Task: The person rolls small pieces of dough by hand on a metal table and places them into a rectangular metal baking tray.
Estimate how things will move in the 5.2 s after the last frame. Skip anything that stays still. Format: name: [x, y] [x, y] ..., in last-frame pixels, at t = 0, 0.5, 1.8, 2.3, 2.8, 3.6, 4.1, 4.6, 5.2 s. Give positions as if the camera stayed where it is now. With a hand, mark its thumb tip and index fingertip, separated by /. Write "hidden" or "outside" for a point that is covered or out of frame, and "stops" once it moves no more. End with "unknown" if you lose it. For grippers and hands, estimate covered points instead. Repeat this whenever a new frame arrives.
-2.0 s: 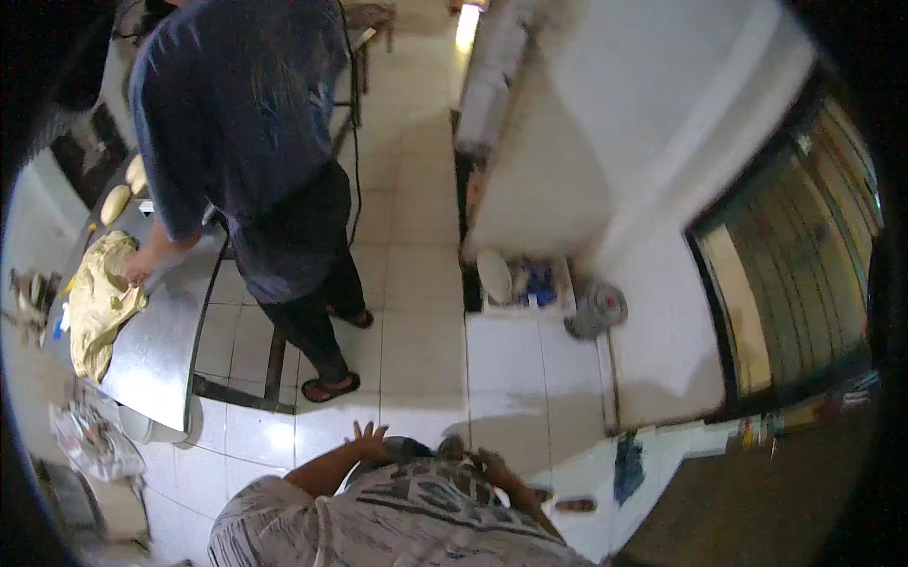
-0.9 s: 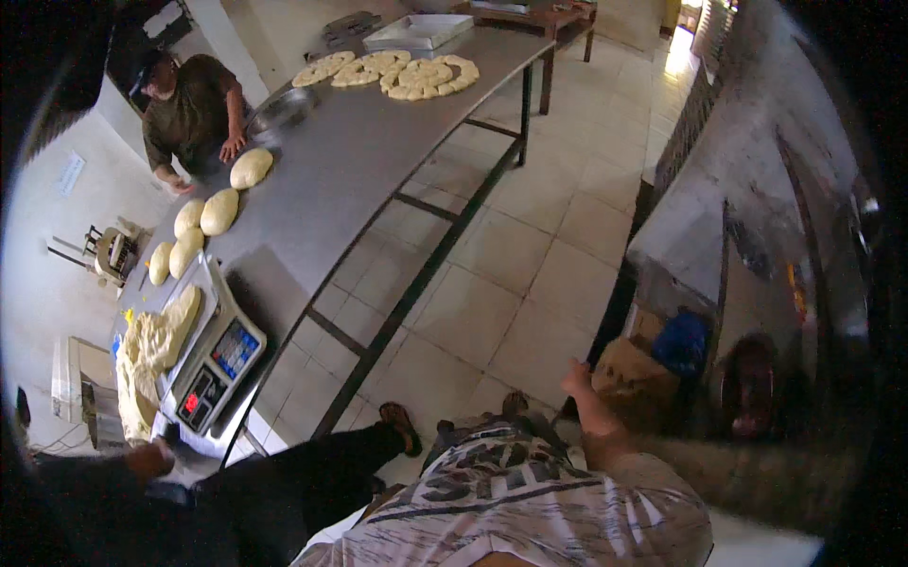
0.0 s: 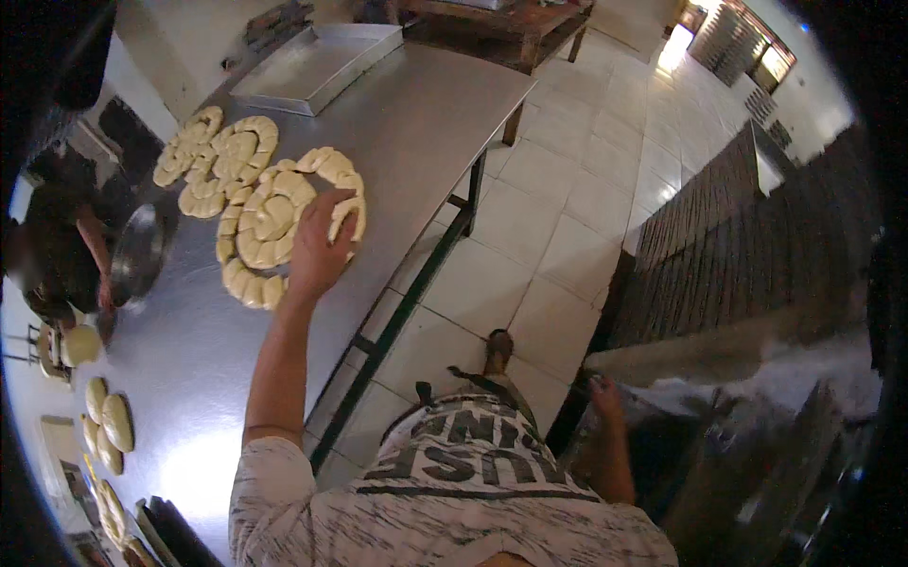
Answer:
small dough piece: hidden hidden hidden [349, 182] [441, 148] [448, 89] [451, 67] [459, 69] [346, 122]
small dough piece: hidden hidden hidden [349, 201] [373, 196] [353, 199] [363, 194] [357, 202] [429, 118]
left hand: [354, 215]/[349, 201] [357, 95]/[353, 93] [443, 70]/[426, 80] [355, 223]/[330, 218] [373, 211]/[362, 202] [355, 197]/[342, 199] [369, 188]/[356, 192] [361, 190]/[353, 199] [418, 129]/[418, 131]
right hand: [590, 383]/[601, 378] [427, 145]/[421, 120] [473, 57]/[452, 58] [436, 161]/[413, 169] [445, 151]/[428, 154] [443, 112]/[444, 106] [444, 78]/[445, 72] [459, 71]/[455, 70] [427, 115]/[409, 116]

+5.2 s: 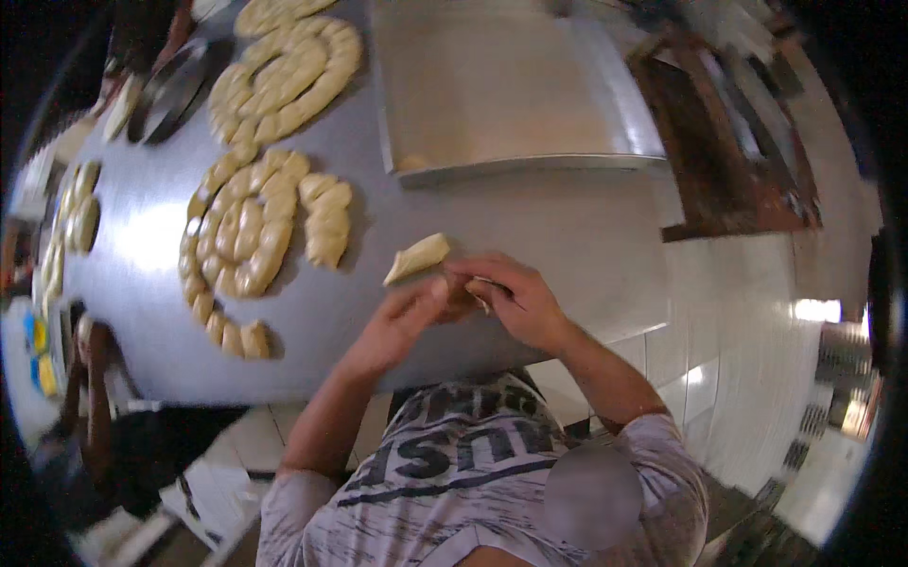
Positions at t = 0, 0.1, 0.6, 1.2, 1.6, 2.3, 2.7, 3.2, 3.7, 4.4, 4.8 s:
small dough piece: [478, 293] [502, 280] [573, 239] [622, 210] [524, 108] [438, 160] stops
small dough piece: [418, 257] [430, 251] [379, 268] [417, 269] [363, 315] [552, 231] [588, 213] [627, 193] [465, 150] stops
small dough piece: [325, 248] [325, 248] [325, 248] [325, 248] [325, 248] [332, 242] [386, 306] [488, 288] [379, 296] hidden hidden
small dough piece: [328, 223] [328, 223] [328, 223] [328, 223] [328, 223] [328, 223] [328, 223] [328, 223] [328, 223] [380, 236] [471, 316]
left hand: [442, 303]/[455, 287] [431, 289]/[437, 261] [391, 272]/[390, 267] [438, 286]/[426, 258] [363, 291]/[363, 301] [339, 248]/[301, 215] [394, 322]/[382, 289] [492, 303]/[490, 273] [370, 286]/[363, 276] [378, 251]/[377, 220] [493, 328]/[485, 311]
right hand: [478, 288]/[466, 257] [558, 287]/[556, 258] [580, 198]/[592, 200] [607, 213]/[616, 202] [537, 101]/[530, 78] [553, 207]/[567, 192] [552, 222]/[565, 210] [612, 202]/[621, 195] [475, 151]/[475, 146] [570, 216]/[580, 198] [552, 246]/[561, 235]

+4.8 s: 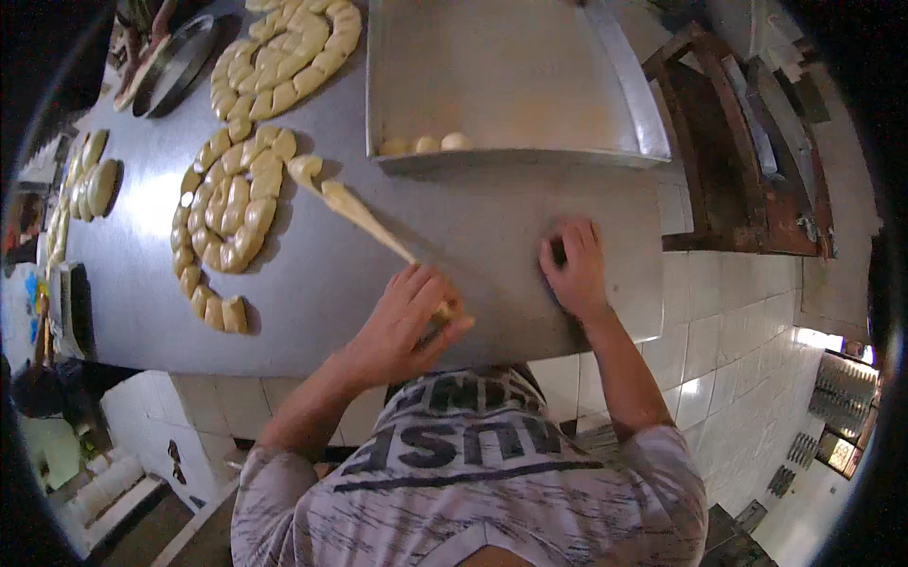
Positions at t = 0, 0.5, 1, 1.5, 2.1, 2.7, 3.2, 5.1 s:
small dough piece: hidden [622, 199] [494, 138] stops
small dough piece: [445, 308] [473, 294] [473, 294] [579, 277] hidden hidden [525, 137] [525, 137]
small dough piece: [340, 200] [401, 230] [268, 269] [429, 278] [312, 223] [365, 236] [364, 230] [626, 114]
small dough piece: [305, 170] [305, 170] [305, 170] [305, 170] [305, 170] [305, 170] [305, 170] [381, 260]
left hand: [464, 324]/[458, 305] [422, 241]/[415, 222] [275, 256]/[269, 248] [408, 292]/[426, 260] [324, 216]/[319, 213] [366, 243]/[364, 219] [350, 228]/[361, 215] [366, 237]/[371, 243]
right hand: [545, 243]/[556, 233] [610, 196]/[620, 182] [501, 118]/[499, 104] [571, 259]/[581, 231] [562, 233]/[579, 219] [611, 213]/[618, 202] [540, 108]/[539, 96] [638, 119]/[639, 107]

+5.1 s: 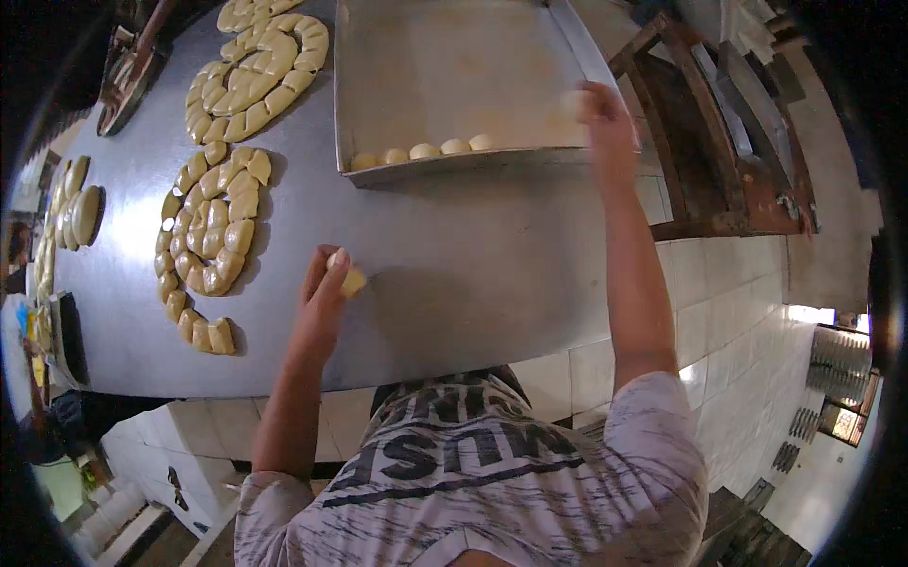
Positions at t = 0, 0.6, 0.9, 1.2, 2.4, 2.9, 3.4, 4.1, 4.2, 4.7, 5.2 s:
small dough piece: [576, 105] [505, 141] stops
small dough piece: [348, 278] [543, 225] [564, 241] [555, 217] [360, 230] [360, 230] [360, 230] [360, 230] [365, 230] [361, 250] [386, 265]
small dough piece: [221, 336] [217, 337] [218, 336] [284, 323] [565, 248] [584, 222] [417, 312] [520, 315] [571, 282] [579, 220] [534, 141]
small dough piece: [201, 335] hidden hidden hidden [241, 363] [408, 320] stops
small dough piece: [187, 325] hidden hidden hidden [227, 342] [391, 299] stops
left hand: [330, 258]/[337, 263] [229, 336]/[215, 313] [231, 337]/[217, 326] [283, 314]/[293, 308] [224, 337]/[230, 323] [367, 303]/[353, 277] [408, 323]/[412, 275] [391, 305]/[397, 296] [354, 235]/[356, 221] [372, 238]/[367, 241] [368, 252]/[387, 251]
right hand: [587, 108]/[587, 97] [552, 196]/[562, 182] [537, 247]/[545, 234] [555, 223]/[561, 202] [548, 243]/[562, 233] [576, 222]/[582, 214] [421, 308]/[386, 241] [517, 325]/[516, 309] [565, 273]/[570, 251] [566, 219]/[573, 206] [545, 125]/[543, 115]

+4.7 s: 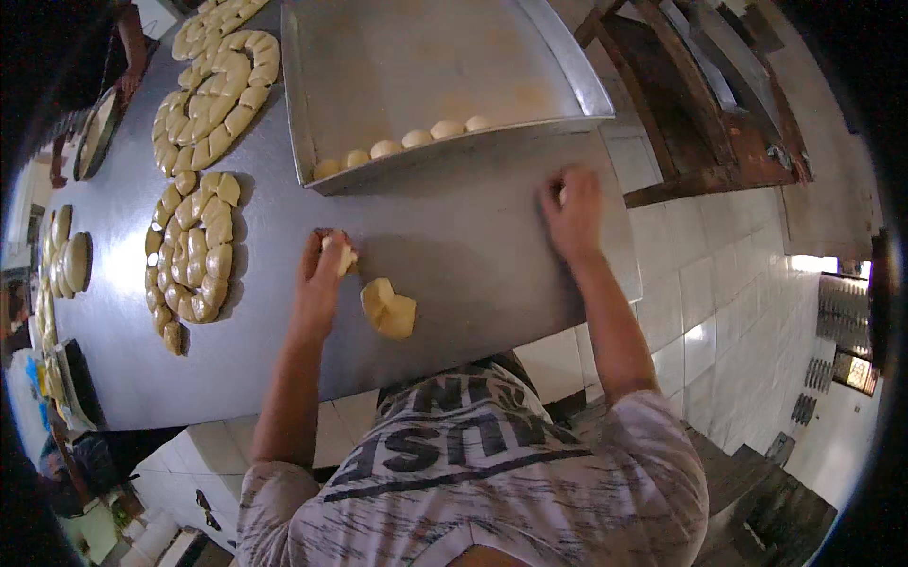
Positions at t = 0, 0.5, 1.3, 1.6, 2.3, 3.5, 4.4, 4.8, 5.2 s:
small dough piece: [340, 255] [365, 268] [535, 252] [527, 248] [531, 116] stops
small dough piece: [563, 196] [504, 119] stops
small dough piece: [396, 318] [396, 318] [399, 327] [387, 322] [415, 252] [574, 213] hidden hidden [555, 112]
small dough piece: [377, 298] [377, 298] [359, 307] [352, 310] [378, 262] [317, 282] [473, 276] [499, 258] [523, 243]
small dough piece: [173, 337] [173, 337] [173, 337] [173, 337] [173, 337] [173, 337] [173, 337] [176, 344] [188, 359]
left hand: [349, 243]/[345, 245] [344, 258]/[365, 253] [385, 350]/[393, 320] [369, 315]/[369, 294] [403, 277]/[391, 244] [325, 277]/[318, 275] [381, 304]/[390, 277] [180, 336]/[155, 347] [184, 339]/[175, 327]
right hand: [550, 195]/[556, 181] [515, 101]/[512, 91] [511, 250]/[521, 238] [514, 217]/[520, 209] [554, 94]/[550, 77] [563, 209]/[570, 201] [476, 279]/[459, 257] [470, 259]/[476, 245] [508, 228]/[516, 218]

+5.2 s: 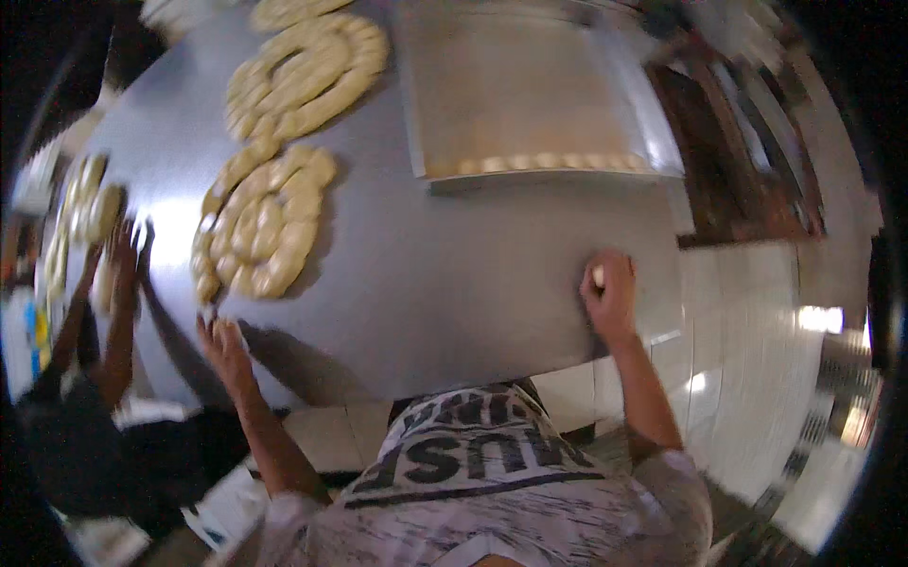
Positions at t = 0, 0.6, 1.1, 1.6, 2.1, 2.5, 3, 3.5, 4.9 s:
small dough piece: [599, 276] [624, 267] [642, 219] [657, 171] stops
small dough piece: [227, 333] [604, 152] [614, 141] [577, 283] [591, 239] [602, 200] [613, 148] [437, 150] [437, 150]
small dough piece: [322, 168] [322, 168] [322, 168] [322, 168] [322, 156] [369, 172] [389, 283] [515, 284] [560, 100]
small dough piece: [297, 159] [297, 159] [297, 159] [297, 159] [319, 149] [347, 138] [365, 310] [420, 303] [392, 300]
left hand: [229, 311]/[218, 295] [618, 166]/[611, 150] [622, 118]/[624, 128] [283, 222]/[279, 210] [330, 159]/[319, 136] [347, 134]/[364, 117] [392, 302]/[378, 281] [417, 305]/[420, 281] [401, 287]/[400, 292]
right hand: [587, 261]/[596, 254] [621, 274]/[628, 252] [678, 149]/[679, 126] [577, 259]/[582, 233] [564, 258]/[575, 252] [579, 256]/[590, 245] [619, 147]/[614, 131] [526, 292]/[517, 263] [574, 105]/[571, 90]

